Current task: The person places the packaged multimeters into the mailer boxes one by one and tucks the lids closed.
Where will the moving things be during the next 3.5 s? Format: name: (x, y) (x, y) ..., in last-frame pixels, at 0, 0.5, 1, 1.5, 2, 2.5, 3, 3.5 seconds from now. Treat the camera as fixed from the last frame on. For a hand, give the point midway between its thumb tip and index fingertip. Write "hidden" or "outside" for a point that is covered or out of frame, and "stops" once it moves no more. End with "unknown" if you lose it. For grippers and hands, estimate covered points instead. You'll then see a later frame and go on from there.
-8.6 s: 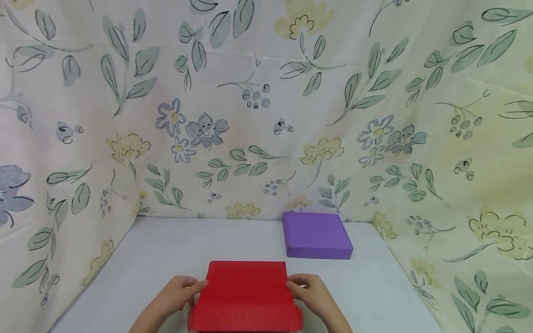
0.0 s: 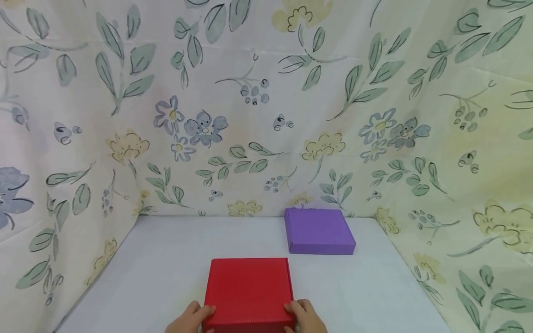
red mailer box: (249, 295) (249, 295) (248, 294) (246, 287) (245, 277) (246, 264) (249, 252) (251, 244)
right hand: (283, 323) (285, 324) (288, 320) (285, 307) (284, 296) (283, 282) (283, 267) (284, 257)

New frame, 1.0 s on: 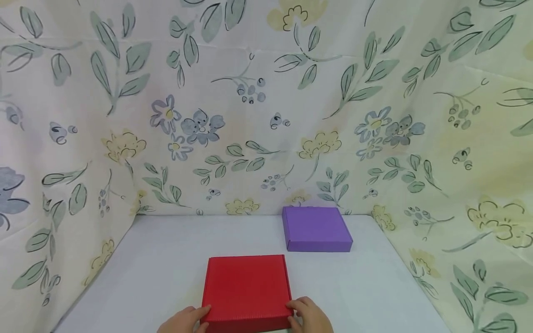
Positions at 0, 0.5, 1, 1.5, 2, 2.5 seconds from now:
red mailer box: (247, 292) (244, 285) (243, 275) (244, 262) (247, 251) (249, 242)
left hand: (208, 328) (206, 315) (207, 302) (210, 287) (214, 271) (217, 261)
right hand: (285, 317) (283, 304) (282, 293) (281, 279) (281, 265) (281, 255)

